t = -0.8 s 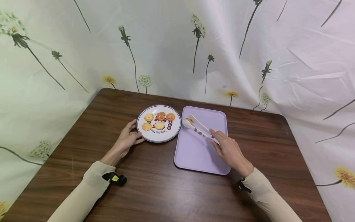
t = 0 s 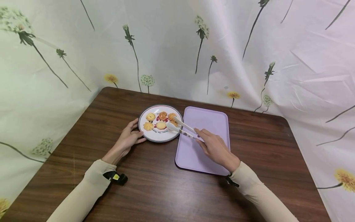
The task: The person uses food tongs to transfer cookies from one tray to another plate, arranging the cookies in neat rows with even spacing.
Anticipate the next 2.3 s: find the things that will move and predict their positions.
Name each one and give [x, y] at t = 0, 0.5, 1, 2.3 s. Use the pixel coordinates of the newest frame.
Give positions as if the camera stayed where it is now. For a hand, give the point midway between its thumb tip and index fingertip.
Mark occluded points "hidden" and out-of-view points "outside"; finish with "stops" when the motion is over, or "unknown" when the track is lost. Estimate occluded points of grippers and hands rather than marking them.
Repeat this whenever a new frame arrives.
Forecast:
white food tongs: [184, 129] [183, 130] [184, 130] [235, 132]
right hand: [187, 135] [186, 135] [188, 135] [236, 140]

